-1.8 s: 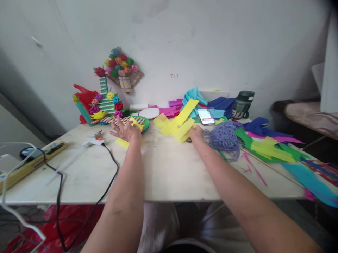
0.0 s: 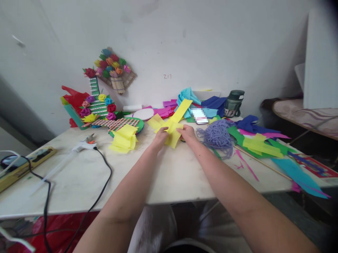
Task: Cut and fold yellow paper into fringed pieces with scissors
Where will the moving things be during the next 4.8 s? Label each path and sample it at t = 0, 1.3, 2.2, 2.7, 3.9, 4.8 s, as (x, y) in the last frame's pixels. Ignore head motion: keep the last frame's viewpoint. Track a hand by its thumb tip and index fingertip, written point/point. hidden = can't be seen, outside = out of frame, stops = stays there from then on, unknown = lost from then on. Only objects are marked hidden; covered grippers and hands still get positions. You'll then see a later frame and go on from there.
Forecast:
yellow paper sheet: (174, 134) (172, 134) (167, 129) (164, 128) (161, 127) (164, 127)
left hand: (169, 135)/(169, 128) (171, 129)/(170, 132) (161, 126)/(161, 126) (158, 125)/(158, 126) (150, 125)/(148, 124) (149, 125)/(148, 124)
right hand: (177, 129)/(177, 129) (177, 129)/(178, 129) (186, 137)/(184, 131) (178, 138)/(179, 133) (181, 132)/(185, 129) (181, 126)/(180, 126)

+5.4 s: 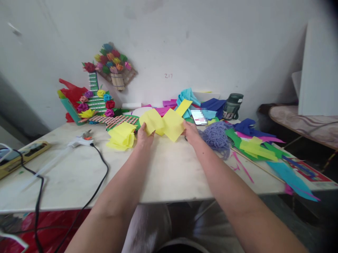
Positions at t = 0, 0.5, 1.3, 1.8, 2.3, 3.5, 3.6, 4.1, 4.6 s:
yellow paper sheet: (162, 124) (164, 125) (162, 118) (161, 117) (164, 126) (168, 125) stops
left hand: (145, 123)/(146, 120) (146, 122)/(147, 119) (151, 119)/(158, 117) (151, 120)/(158, 118) (156, 124)/(159, 121) (159, 124)/(163, 120) (160, 124)/(164, 120) (156, 123)/(159, 119) (155, 124)/(157, 121)
right hand: (183, 121)/(180, 122) (183, 123)/(179, 122) (174, 128)/(169, 124) (170, 132)/(166, 126) (171, 130)/(168, 126) (174, 127)/(171, 128) (172, 128)/(170, 128) (177, 128)/(177, 125) unknown

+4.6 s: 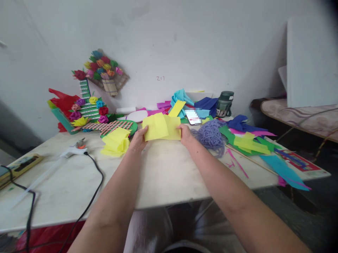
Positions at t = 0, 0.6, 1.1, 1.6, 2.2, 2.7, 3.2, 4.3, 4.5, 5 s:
yellow paper sheet: (162, 128) (163, 132) (164, 132) (164, 133) (164, 136) (165, 137) (166, 138) (167, 141) stops
left hand: (149, 127)/(151, 125) (154, 131)/(154, 130) (154, 130)/(153, 129) (155, 132)/(150, 127) (157, 132)/(157, 130) (158, 132)/(159, 130) (158, 133)/(160, 132) (160, 134)/(162, 133) (160, 134)/(161, 134) (159, 135)/(160, 135)

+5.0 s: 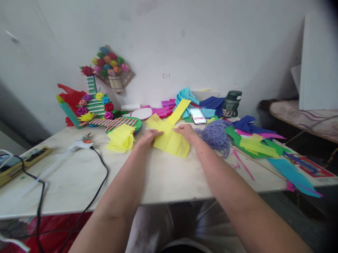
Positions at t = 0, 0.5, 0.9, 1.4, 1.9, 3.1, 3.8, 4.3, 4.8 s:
left hand: (164, 133)/(164, 133) (165, 133)/(161, 137) (165, 133)/(161, 137) (164, 134)/(161, 137) (162, 133)/(162, 135) (163, 134)/(163, 137) (163, 133)/(161, 136) (160, 133)/(155, 137) (157, 131)/(153, 135)
right hand: (173, 129)/(177, 132) (173, 129)/(177, 133) (173, 129)/(177, 133) (173, 131)/(178, 134) (173, 128)/(178, 134) (173, 129)/(176, 133) (172, 131)/(177, 134) (174, 139)/(177, 137) (178, 130)/(183, 131)

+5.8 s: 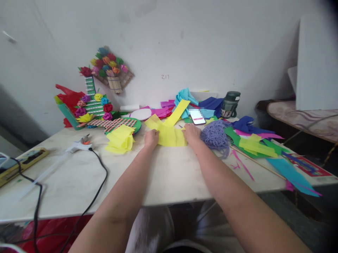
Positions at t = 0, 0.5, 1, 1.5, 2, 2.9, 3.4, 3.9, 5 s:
left hand: (158, 132)/(159, 136) (157, 133)/(157, 136) (161, 132)/(157, 137) (165, 135)/(159, 136) (167, 137)/(162, 134) (168, 136)/(163, 135) (168, 136)/(166, 134) unknown
right hand: (183, 129)/(184, 128) (163, 140)/(166, 133) stops

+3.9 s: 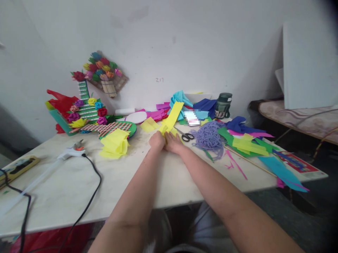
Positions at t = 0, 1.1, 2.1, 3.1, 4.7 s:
black-handled scissors: (185, 136) (185, 136) (181, 132) (182, 131) (177, 129)
right hand: (163, 143)/(165, 133) (162, 144)/(165, 135) (185, 134)/(185, 133) (186, 135)/(185, 133) (175, 123)/(174, 131)

